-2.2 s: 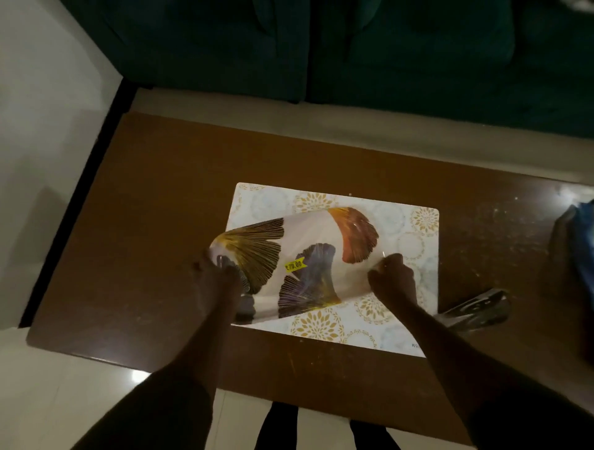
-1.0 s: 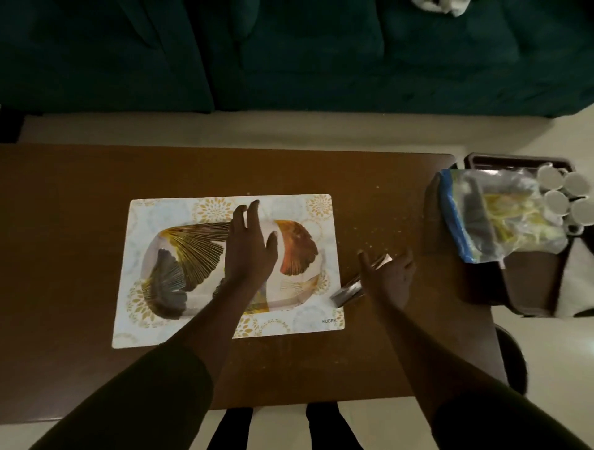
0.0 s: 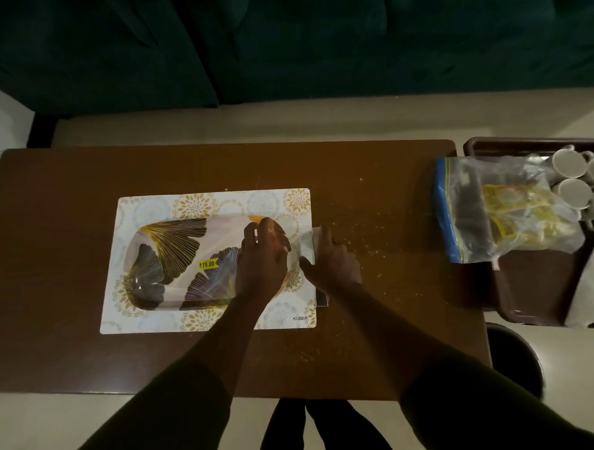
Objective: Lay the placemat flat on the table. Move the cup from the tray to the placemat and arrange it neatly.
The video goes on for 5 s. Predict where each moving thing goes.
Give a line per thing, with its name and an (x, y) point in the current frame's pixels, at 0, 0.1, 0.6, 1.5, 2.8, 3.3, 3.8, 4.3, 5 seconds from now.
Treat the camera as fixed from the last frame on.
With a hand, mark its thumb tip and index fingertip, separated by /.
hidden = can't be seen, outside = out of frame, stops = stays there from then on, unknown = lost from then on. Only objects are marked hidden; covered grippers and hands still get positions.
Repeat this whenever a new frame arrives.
small white cup: (573, 194) (573, 194) (573, 194) (587, 194) outside (344, 157) (192, 237) (180, 239) (183, 254)
small white cup: outside outside outside outside outside (373, 147) (221, 222) (209, 238) (216, 241)
left hand: (282, 249)/(266, 220) (285, 246)/(269, 217) (400, 211)/(398, 182) outside outside (362, 168)/(336, 134) (203, 249)/(184, 223) (184, 255)/(173, 216) (181, 271)/(176, 233)
right hand: (298, 255)/(322, 226) (301, 238)/(330, 216) (451, 208)/(454, 202) outside outside (364, 169)/(377, 131) (223, 241)/(220, 205) (209, 260)/(205, 219) (208, 257)/(225, 222)

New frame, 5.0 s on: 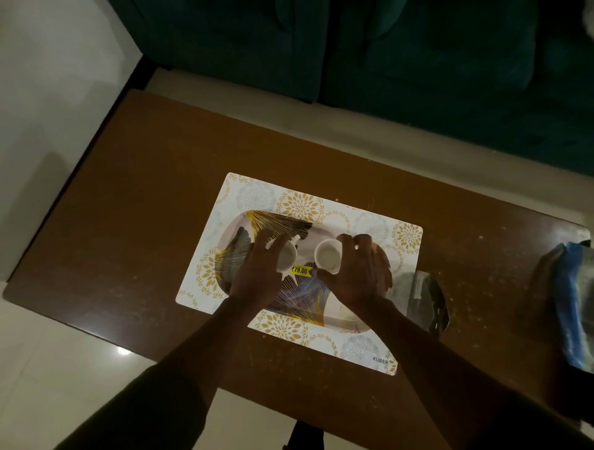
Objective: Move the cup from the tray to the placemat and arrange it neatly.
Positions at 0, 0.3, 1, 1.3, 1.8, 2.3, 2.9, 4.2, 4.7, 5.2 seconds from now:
small white cup: (285, 254) (288, 251) (297, 240) stops
small white cup: outside outside outside outside outside outside outside (504, 219) (292, 296) (291, 289)
small white cup: outside outside outside outside outside outside outside (543, 229) (339, 292) (328, 298)
left hand: (278, 270)/(287, 231) (290, 270)/(284, 233) (300, 254)/(293, 223) (303, 254)/(293, 221) (316, 208)/(296, 176) (573, 258)/(573, 213) outside (534, 245)/(509, 196) (304, 312)/(291, 279) (302, 300)/(290, 273)
right hand: (317, 268)/(342, 238) (318, 279)/(332, 239) (314, 265)/(342, 243) (315, 263)/(342, 239) (390, 195)/(410, 183) outside outside (526, 247)/(568, 220) (333, 312)/(349, 276) (320, 319)/(333, 283)

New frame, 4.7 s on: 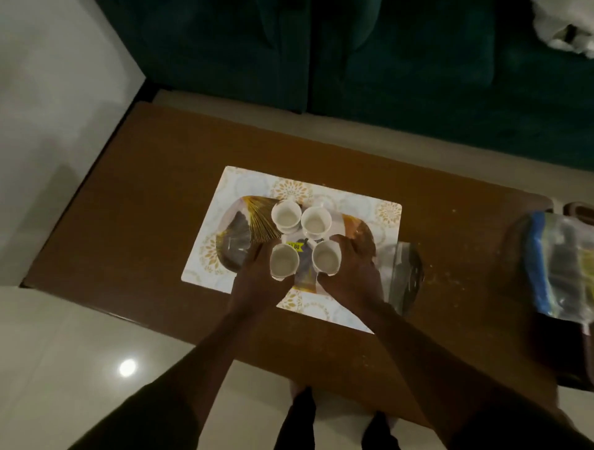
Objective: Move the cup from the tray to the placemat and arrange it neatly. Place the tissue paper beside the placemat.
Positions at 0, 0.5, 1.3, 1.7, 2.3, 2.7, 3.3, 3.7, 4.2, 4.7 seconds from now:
small white cup: (284, 261) (283, 259) (271, 259) (272, 258) (278, 247) (278, 243) stops
small white cup: (326, 257) (317, 266) (313, 264) (313, 263) (309, 257) (308, 253) (303, 252) stops
left hand: (295, 272)/(282, 246) (294, 268)/(283, 245) (291, 267)/(256, 252) (268, 272)/(274, 239) (282, 260)/(271, 236) (282, 255)/(272, 233) (301, 206)/(279, 184) (473, 225)/(454, 193) outside outside
right hand: (320, 272)/(333, 241) (311, 284)/(321, 252) (302, 279)/(321, 248) (304, 276)/(318, 246) (294, 266)/(321, 245) (295, 262)/(320, 242) (350, 208)/(374, 193) (542, 229)/(556, 223) outside outside

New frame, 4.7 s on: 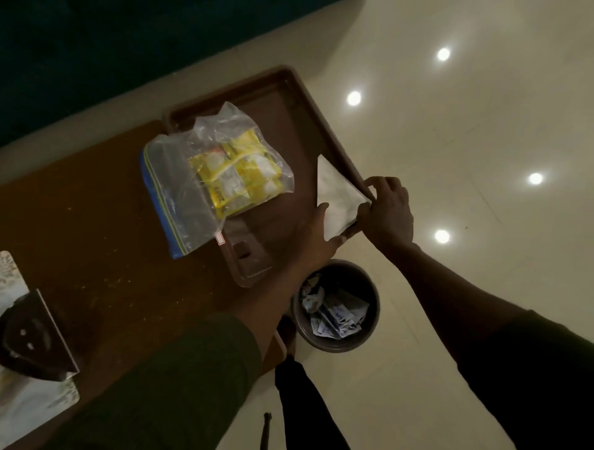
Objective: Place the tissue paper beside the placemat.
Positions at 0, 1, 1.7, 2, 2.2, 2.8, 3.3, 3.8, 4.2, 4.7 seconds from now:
folded white tissue paper: (338, 197) (326, 185) (250, 165) (95, 228) (56, 258) outside (3, 335) (13, 351) (3, 349) (6, 355)
left hand: (343, 236)/(325, 204) (319, 213)/(312, 204) (169, 163)/(168, 150) (56, 187)/(114, 197) (14, 234)/(55, 231) outside outside outside/(7, 309) outside/(5, 295) outside
right hand: (368, 205)/(369, 181) (361, 195)/(367, 196) (246, 173)/(260, 159) (72, 242)/(94, 215) (10, 283)/(68, 234) outside outside/(6, 373) (7, 368)/(16, 357) (9, 363)/(9, 361) outside

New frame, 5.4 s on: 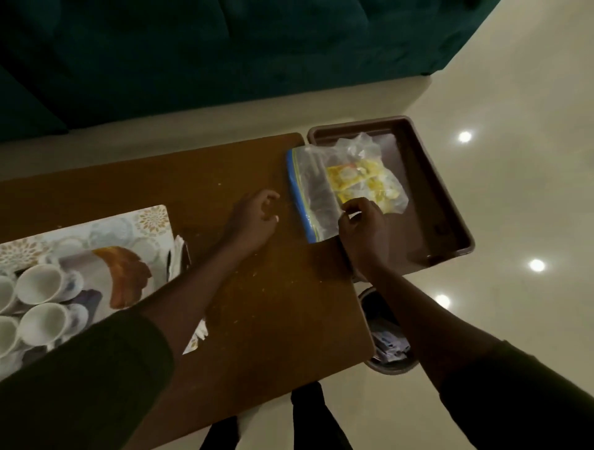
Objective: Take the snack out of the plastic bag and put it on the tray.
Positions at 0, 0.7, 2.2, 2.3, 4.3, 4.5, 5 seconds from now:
clear zip bag with blue seal: (343, 186) (347, 178) (253, 211) (258, 209) (296, 206) (289, 192) (310, 188)
yellow Zoff snack packet: hidden hidden (263, 231) (263, 231) (371, 155) (384, 167) (370, 219)
left hand: (276, 214)/(278, 192) (338, 186)/(334, 192) (222, 198)/(221, 205) (213, 196)/(205, 208) (247, 155)/(263, 160) (242, 148)/(258, 170) (274, 146)/(275, 141)
right hand: (344, 215)/(342, 208) (398, 176)/(399, 171) (284, 185)/(291, 204) (297, 183)/(310, 200) (388, 138)/(383, 127) (391, 157)/(394, 140) (366, 204)/(354, 189)

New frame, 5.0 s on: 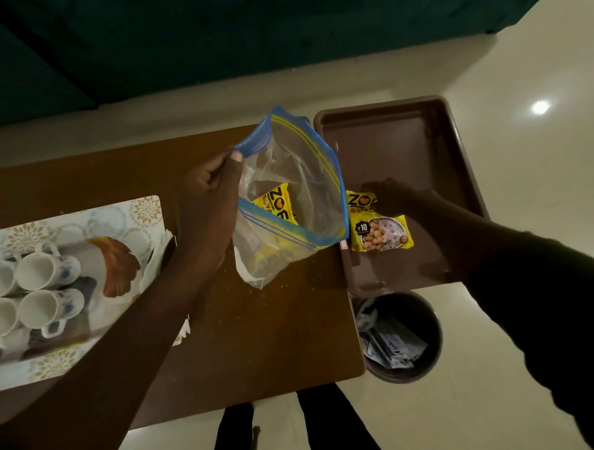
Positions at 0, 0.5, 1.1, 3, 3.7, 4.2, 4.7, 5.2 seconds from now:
clear zip bag with blue seal: (286, 198) (297, 201) (283, 213) (271, 125) (270, 123) (251, 203) (261, 257) (267, 287)
yellow Zoff snack packet: (274, 218) (274, 218) (266, 214) (425, 219) stops
left hand: (233, 152)/(241, 143) (252, 153)/(260, 137) (241, 196)/(240, 159) (248, 167)/(231, 137) (233, 135)/(218, 106) (188, 128)/(180, 131) (227, 263)/(185, 226) (240, 315)/(238, 243)
right hand: (373, 205)/(363, 186) (304, 116)/(294, 122) (259, 230)/(275, 213) (410, 204)/(401, 180) (318, 163)/(340, 132) (282, 201)/(295, 172) (301, 248)/(334, 214) (276, 297)/(296, 238)

